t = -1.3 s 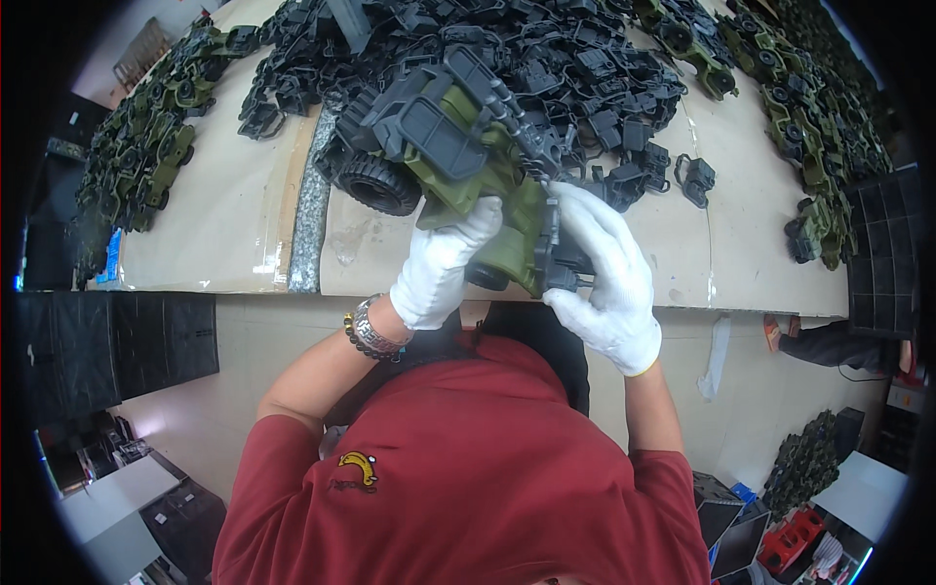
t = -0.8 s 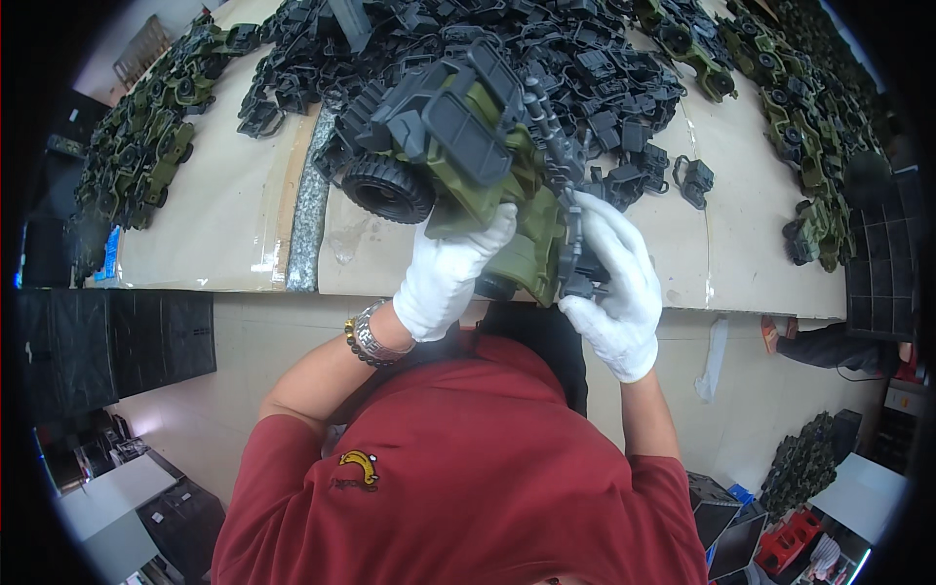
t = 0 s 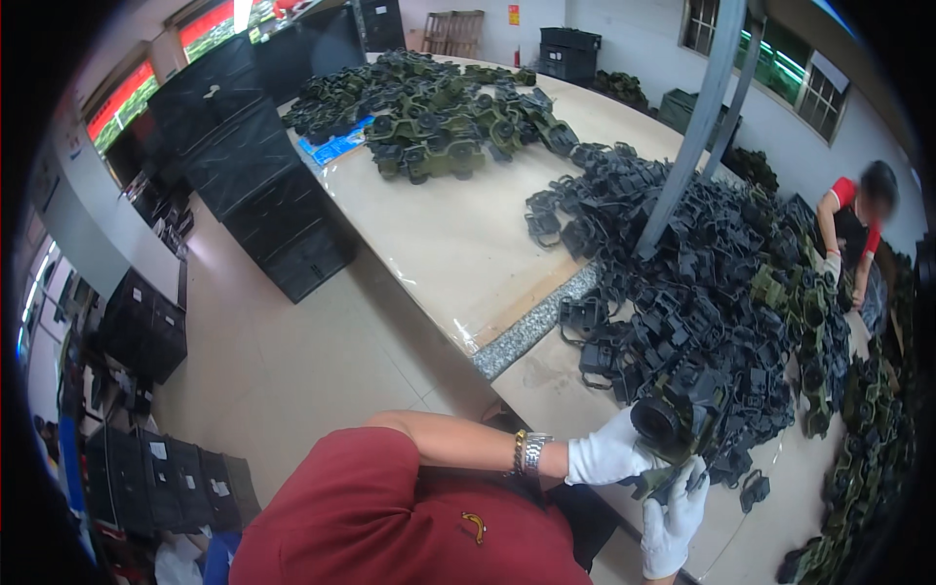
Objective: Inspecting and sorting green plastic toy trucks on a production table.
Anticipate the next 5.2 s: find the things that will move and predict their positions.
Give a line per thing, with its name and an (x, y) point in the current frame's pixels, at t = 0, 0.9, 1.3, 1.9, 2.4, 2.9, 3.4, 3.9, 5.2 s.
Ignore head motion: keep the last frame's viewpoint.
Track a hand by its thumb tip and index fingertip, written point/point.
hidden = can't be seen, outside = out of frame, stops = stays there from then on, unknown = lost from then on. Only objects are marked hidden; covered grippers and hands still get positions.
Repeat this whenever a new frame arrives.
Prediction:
green toy truck: (680, 431) (657, 415) (648, 177) (648, 177) hidden hidden hidden hidden hidden
green toy truck: (816, 388) (816, 388) (818, 392) (841, 440) (660, 446) (660, 401) (657, 397) (668, 391) (486, 106)
black plastic truck part: (755, 490) (755, 490) (755, 490) (755, 490) (761, 484) (704, 481) (669, 483) (666, 480) hidden
left hand: (669, 465)/(688, 410) (619, 372)/(630, 382) (470, 108)/(462, 122) (679, 409)/(690, 379) (681, 425)/(699, 433) (680, 402)/(686, 388) (669, 428)/(675, 405) (678, 440)/(685, 416) (455, 100)/(469, 118)
right hand: (648, 504)/(688, 459) (623, 471)/(693, 398) (810, 422)/(835, 406) (836, 452)/(833, 443) (741, 490)/(767, 471) (687, 494)/(728, 459) (645, 495)/(693, 455) (641, 494)/(691, 454) (761, 280)/(772, 276)

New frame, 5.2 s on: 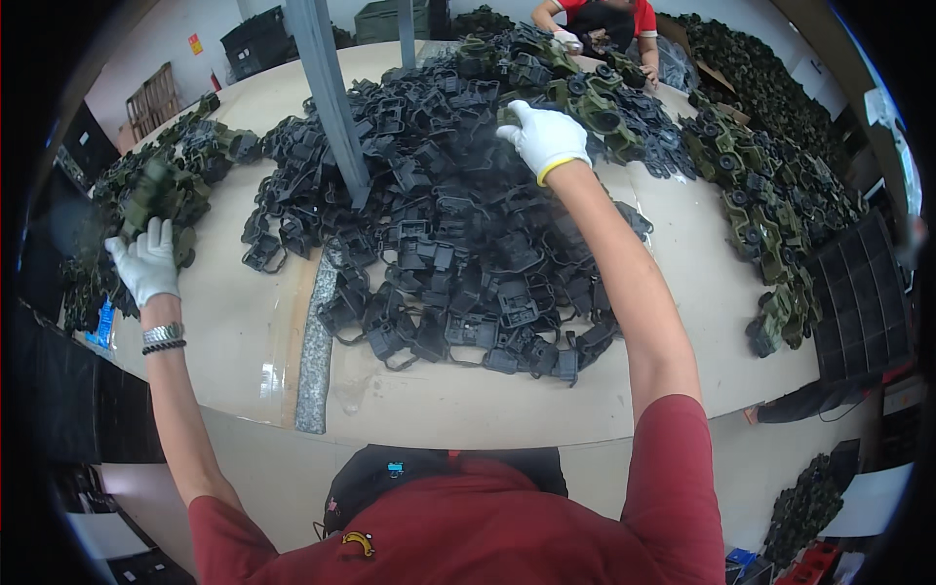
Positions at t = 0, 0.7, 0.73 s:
green toy truck: (513, 120) (625, 163) (614, 168)
left hand: (118, 233)/(146, 225) (530, 329)/(536, 289) (537, 324)/(544, 283)
right hand: (505, 128)/(518, 114) (686, 223)/(681, 201) (680, 242)/(673, 217)

